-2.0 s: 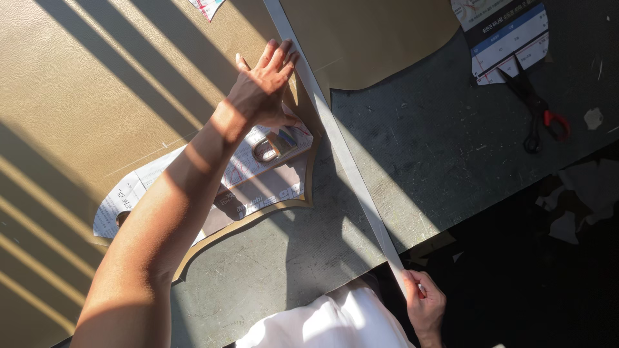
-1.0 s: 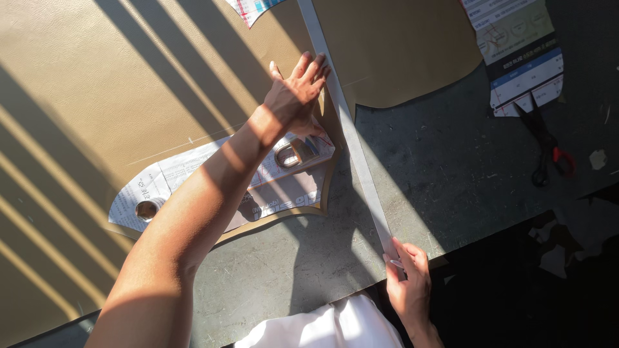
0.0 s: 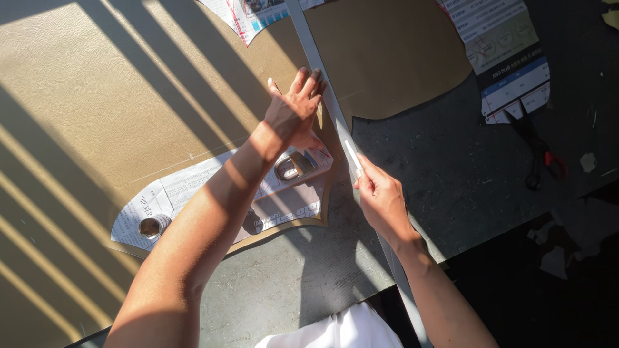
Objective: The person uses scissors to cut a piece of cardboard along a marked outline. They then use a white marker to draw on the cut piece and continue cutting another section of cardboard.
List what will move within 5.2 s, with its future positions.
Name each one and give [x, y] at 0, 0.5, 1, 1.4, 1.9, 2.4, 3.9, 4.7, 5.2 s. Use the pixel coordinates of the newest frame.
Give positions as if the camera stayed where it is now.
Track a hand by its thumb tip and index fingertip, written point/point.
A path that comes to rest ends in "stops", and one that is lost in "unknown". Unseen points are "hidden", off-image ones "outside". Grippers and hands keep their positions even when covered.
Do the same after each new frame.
long metal ruler: [350, 155] [346, 148] [366, 148] [392, 127] [435, 89] stops
white marking pen: [353, 158] [332, 117] [434, 263] [461, 275] [491, 186] [493, 159] stops
scissors with red and black handles: [537, 145] [537, 145] [537, 145] [537, 145] [537, 145] [524, 163] [401, 214] [355, 199] [351, 193]
left hand: [317, 152]/[325, 82] [318, 145]/[326, 80] [352, 125]/[336, 65] [332, 115]/[326, 105] [333, 146]/[318, 123] [492, 266]/[489, 241] [354, 251]/[353, 254] [296, 140]/[265, 117] [294, 138]/[264, 116]
right hand: [360, 172]/[355, 150] [333, 125]/[327, 106] [434, 267]/[436, 257] [449, 262]/[443, 271] [489, 189]/[489, 181] [524, 186]/[537, 168] [406, 247]/[404, 240] [350, 236]/[353, 225] [345, 226]/[351, 218]

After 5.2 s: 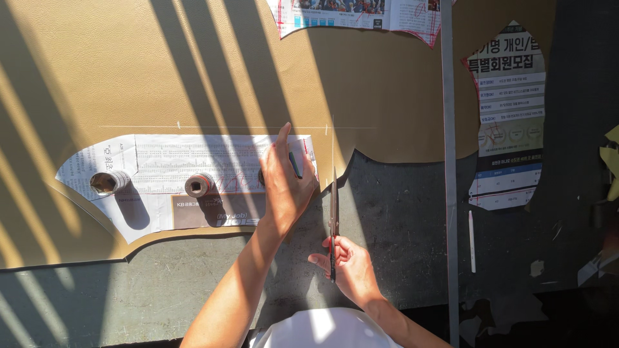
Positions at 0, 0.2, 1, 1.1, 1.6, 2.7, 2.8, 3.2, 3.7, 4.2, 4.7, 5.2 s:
scissors with red and black handles: [334, 228] [332, 227] [332, 219] [331, 218] [331, 209] [354, 211] [358, 214] [408, 216] [432, 162] [404, 137] [388, 139] [367, 142]
left hand: [304, 156]/[285, 124] [304, 157]/[285, 124] [303, 157]/[282, 126] [302, 156]/[280, 126] [302, 159]/[279, 129] [313, 153]/[299, 128] [310, 150]/[298, 135] [302, 155]/[297, 158] [318, 178]/[318, 165] [317, 183]/[320, 164] stops
right hand: [314, 257]/[323, 250] [311, 258]/[322, 252] [316, 248]/[324, 244] [314, 249]/[322, 243] [314, 236]/[324, 231] [311, 216]/[322, 215] [312, 214]/[320, 213] [354, 215]/[354, 220] [424, 175]/[411, 169] [427, 167]/[415, 157] [415, 172]/[412, 154] [394, 171]/[393, 148]

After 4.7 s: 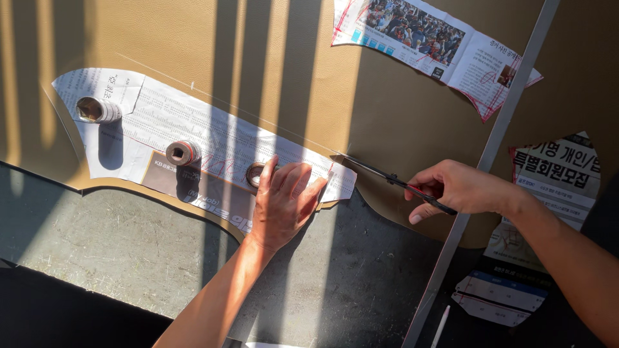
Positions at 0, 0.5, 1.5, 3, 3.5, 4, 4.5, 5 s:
scissors with red and black handles: [394, 180] [378, 172] [329, 150] [241, 110] [227, 103] [209, 93] [184, 71] [178, 64]
left hand: [317, 198]/[325, 177] [319, 198]/[326, 176] [321, 200]/[325, 177] [272, 215]/[268, 199] [114, 119]/[43, 80] [113, 113]/[56, 89] [111, 110]/[58, 88] [114, 111]/[62, 89]
right hand: [411, 223]/[415, 205] [391, 214]/[399, 193] [342, 190]/[353, 173] [256, 150]/[266, 138] [229, 148]/[249, 122] [207, 130]/[227, 117] [183, 108]/[206, 92] [188, 99]/[205, 86]

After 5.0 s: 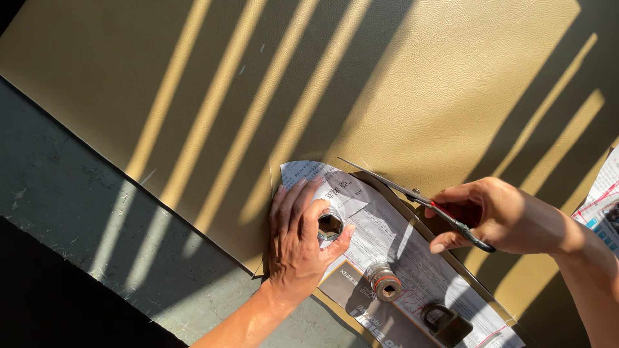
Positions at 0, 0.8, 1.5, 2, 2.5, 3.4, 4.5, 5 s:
scissors with red and black handles: [417, 197] [396, 170] [376, 150] [357, 141] [353, 132] outside outside outside
left hand: [351, 229]/[326, 202] [348, 225]/[322, 199] [344, 224]/[317, 201] [343, 242]/[311, 212] [350, 245]/[322, 214] [342, 223]/[331, 201] outside outside
right hand: [434, 255]/[429, 224] [421, 218]/[420, 185] [416, 196]/[407, 167] [413, 172]/[396, 145] [407, 158]/[393, 134] outside outside outside

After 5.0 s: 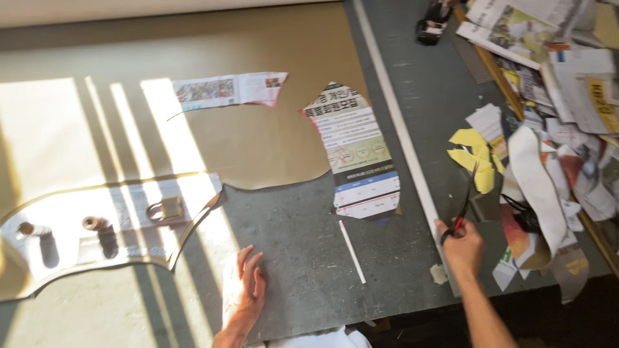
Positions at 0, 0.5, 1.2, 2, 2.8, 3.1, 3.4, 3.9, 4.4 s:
long metal ruler: [402, 135] [412, 128] [406, 119] stops
white marking pen: [352, 251] [352, 251] [352, 251] [352, 251] hidden hidden hidden [414, 212] [442, 199]
scissors with red and black handles: [462, 211] [457, 190] [442, 186] stops
brass padlock: [165, 210] [165, 210] [165, 210] [165, 210] [301, 223] [330, 225] [328, 236] stops
chrome hex socket: [33, 230] [33, 230] [33, 230] [33, 230] [193, 253] [221, 255] [211, 259] [210, 264] [292, 253]
metal socket with red band: [95, 223] [95, 223] [95, 223] [95, 223] [247, 243] [274, 245] [268, 250] stops
large white paper pattern with brown patch: [103, 217] [103, 217] [103, 217] [103, 217] [250, 236] [275, 240] [270, 239] [270, 256] [270, 256]
tan leather panel with curved edges: [99, 222] [99, 222] [99, 222] [118, 205] [250, 241] [273, 244] [266, 243] [268, 263] [268, 263]
left hand: [257, 272]/[258, 256] [139, 327]/[129, 313] [67, 271]/[56, 271] [60, 258]/[61, 265] [202, 301]/[198, 308] [216, 296]/[207, 300] [213, 282]/[203, 278] [215, 268]/[203, 253] [412, 247]/[411, 223]
right hand: [437, 222]/[451, 222] [453, 220]/[475, 196] [237, 181]/[238, 182] [218, 189]/[221, 193] [352, 220]/[352, 226] [372, 227]/[372, 231] [372, 231]/[373, 219] [415, 232]/[412, 206] [431, 208]/[425, 190]

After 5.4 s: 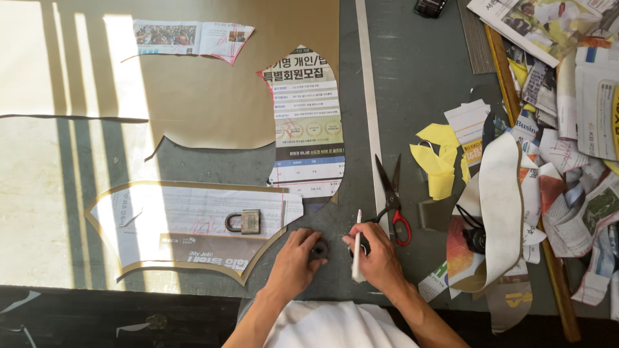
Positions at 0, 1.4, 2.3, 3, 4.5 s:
white marking pen: [357, 246] [377, 202] [357, 218] hidden [243, 206]
metal socket with red band: [318, 250] [363, 255] stops
large white paper pattern with brown patch: [192, 222] [192, 222] [304, 179] outside [534, 100]
tan leather panel with curved edges: [188, 226] [188, 226] [188, 226] [210, 237] [224, 192]
left hand: [321, 260]/[318, 233] [241, 218]/[185, 196] [348, 255]/[339, 217] [218, 219]/[213, 191] [184, 232]/[150, 213]
right hand: [349, 240]/[355, 234] [360, 204]/[359, 197] [333, 201]/[330, 188] outside [254, 206]/[249, 188]

